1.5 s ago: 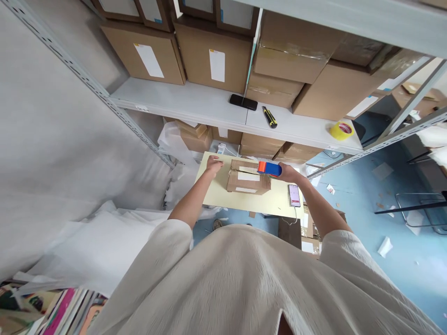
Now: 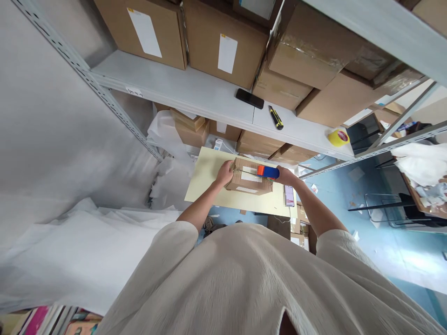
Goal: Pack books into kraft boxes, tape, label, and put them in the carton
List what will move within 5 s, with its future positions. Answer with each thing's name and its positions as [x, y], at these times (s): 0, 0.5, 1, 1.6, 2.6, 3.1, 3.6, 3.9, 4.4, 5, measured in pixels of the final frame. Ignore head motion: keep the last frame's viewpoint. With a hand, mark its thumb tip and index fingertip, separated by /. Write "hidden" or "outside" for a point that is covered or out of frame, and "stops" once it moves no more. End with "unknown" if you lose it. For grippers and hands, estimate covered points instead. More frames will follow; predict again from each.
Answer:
blue and orange tape dispenser: [268, 171] [268, 172] [276, 176] [286, 181] [278, 179] [277, 184] [280, 188] [279, 189] [277, 191] [277, 192]
left hand: [233, 168]/[235, 161] [246, 180]/[242, 164] [244, 179]/[241, 164] [244, 180]/[240, 164] [244, 180]/[240, 164] [244, 180]/[241, 164] [244, 179]/[242, 164] [244, 182]/[243, 168] [239, 184]/[239, 173] [243, 185]/[244, 173]
right hand: [272, 180]/[275, 173] [275, 181]/[274, 173] [284, 185]/[282, 177] [293, 189]/[291, 182] [282, 185]/[281, 178] [278, 190]/[282, 185] [278, 194]/[282, 195] [279, 194]/[281, 194] [277, 199]/[276, 197] [278, 200]/[276, 195]

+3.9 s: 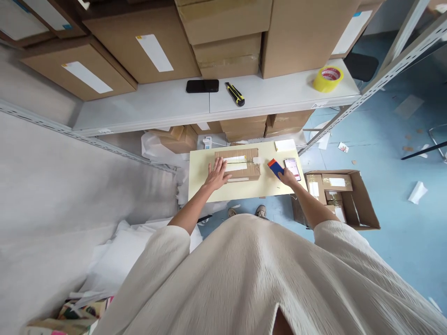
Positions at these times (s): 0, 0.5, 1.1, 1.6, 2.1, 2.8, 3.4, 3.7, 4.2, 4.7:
small kraft box with white label: [237, 166] [237, 166] [237, 166] [237, 166] [238, 164] [232, 175] [233, 167] stops
blue and orange tape dispenser: [276, 167] [275, 170] [275, 171] [273, 169] [276, 172] [276, 172] [276, 172] [276, 172] [277, 169] [271, 148]
left hand: [230, 174]/[227, 160] [226, 177]/[224, 166] [229, 177]/[228, 165] [230, 178]/[227, 164] [222, 177]/[218, 165] [217, 172]/[214, 162] [223, 172]/[223, 162] [225, 172]/[227, 162] [243, 172]/[244, 164] [248, 163]/[249, 156]
right hand: [278, 172]/[282, 172] [278, 178]/[278, 176] [278, 179]/[277, 174] [273, 172]/[273, 166] [256, 175]/[256, 160] [249, 163]/[252, 158] [246, 156]/[250, 153] [263, 160]/[264, 159] [278, 178]/[277, 176] [275, 152]/[276, 157]

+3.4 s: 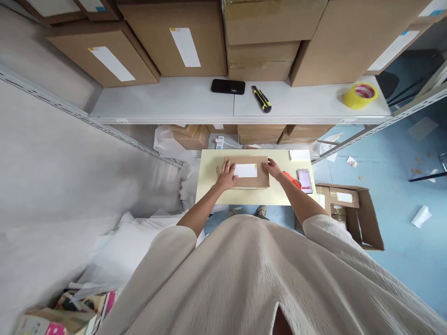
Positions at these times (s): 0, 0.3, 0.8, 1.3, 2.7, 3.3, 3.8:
blue and orange tape dispenser: [292, 181] [292, 181] [291, 180] [295, 161] [254, 158] [256, 158] [258, 156]
used-up white tape roll with green core: hidden hidden hidden [284, 167] [250, 168] [253, 168] [254, 165]
left hand: [236, 176]/[236, 165] [237, 176]/[240, 165] [257, 179]/[259, 170] [265, 170]/[265, 163] [250, 163]/[251, 159] [253, 168]/[254, 158] [258, 173]/[254, 154]
right hand: [261, 162]/[264, 159] [277, 169]/[277, 167] [290, 188]/[288, 186] [295, 164]/[293, 168] [257, 163]/[257, 162] [261, 162]/[260, 162] [257, 165]/[262, 159]

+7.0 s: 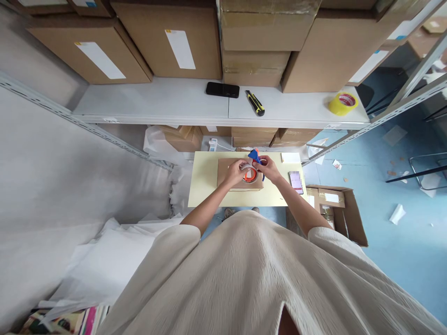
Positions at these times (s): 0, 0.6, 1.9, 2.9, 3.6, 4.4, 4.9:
blue and orange tape dispenser: [254, 164] [252, 163] [255, 161] [266, 159] [251, 164] [234, 160] [240, 165]
used-up white tape roll with green core: [248, 171] [247, 172] [246, 170] [238, 162] [201, 118] [188, 102] [188, 102]
left hand: [249, 169]/[248, 165] [247, 168]/[245, 164] [252, 163]/[248, 169] [237, 164]/[236, 168] [205, 128]/[205, 123] [216, 136]/[218, 131] [241, 168]/[244, 160]
right hand: [251, 163]/[257, 160] [259, 157]/[256, 161] [258, 159]/[261, 160] [265, 156]/[272, 156] [255, 160]/[259, 158] [240, 157]/[247, 157] [242, 173]/[243, 160]

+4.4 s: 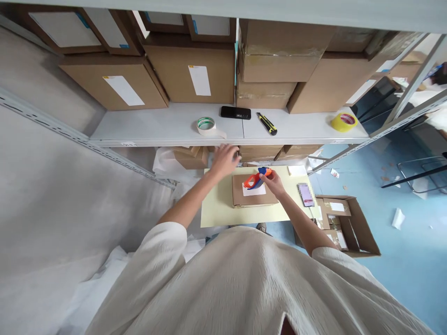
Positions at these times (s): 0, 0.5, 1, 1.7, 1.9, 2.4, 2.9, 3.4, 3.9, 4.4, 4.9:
blue and orange tape dispenser: [258, 178] [262, 182] [264, 185] [274, 188] stops
yellow tape roll: [344, 122] [344, 122] [344, 122] [344, 122] [346, 122] [339, 125] [291, 163] [271, 171] [270, 180] [271, 179] [275, 178]
left hand: [236, 155]/[238, 150] [259, 184]/[261, 176] [246, 191]/[249, 184] [287, 172]/[291, 164] [299, 168]/[303, 161] [303, 166]/[305, 162] [290, 167]/[281, 166] [273, 178]/[264, 173] [263, 186]/[267, 173] [264, 185]/[269, 172] [271, 183]/[272, 169]
right hand: [259, 174]/[264, 173] [259, 188]/[259, 175] [284, 181]/[282, 174] [336, 141]/[340, 132] [337, 133]/[344, 123] [335, 136]/[336, 130] [293, 175]/[292, 169] [276, 170]/[277, 169] [273, 183]/[268, 172] [277, 180]/[273, 173] [281, 177]/[276, 168]

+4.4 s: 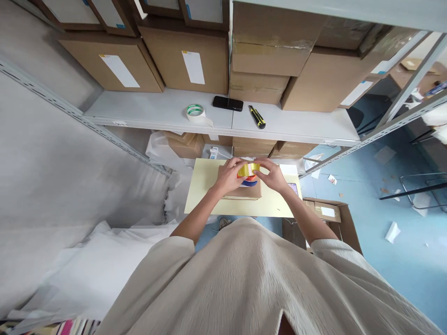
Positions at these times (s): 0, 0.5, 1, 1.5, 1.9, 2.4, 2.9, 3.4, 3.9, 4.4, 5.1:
yellow tape roll: [248, 169] [252, 169] [251, 168] [252, 163] [252, 165] [247, 168] [250, 168] [250, 172] [256, 173] [252, 175] [257, 176]
left hand: [243, 176]/[249, 163] [250, 175]/[252, 161] [250, 175]/[254, 160] [251, 174]/[253, 162] [251, 173]/[251, 159] [249, 175]/[245, 159] [249, 176]/[250, 162] [249, 179]/[251, 166] [252, 177]/[249, 163] [252, 176]/[249, 164] [253, 173]/[251, 165]
right hand: [253, 171]/[252, 164] [257, 169]/[255, 159] [259, 168]/[255, 165] [261, 163]/[259, 162] [256, 169]/[255, 165] [256, 172]/[253, 171] [257, 168]/[256, 165] [258, 167]/[259, 170] [264, 167]/[261, 169] [260, 170]/[258, 171] [266, 166]/[262, 168]

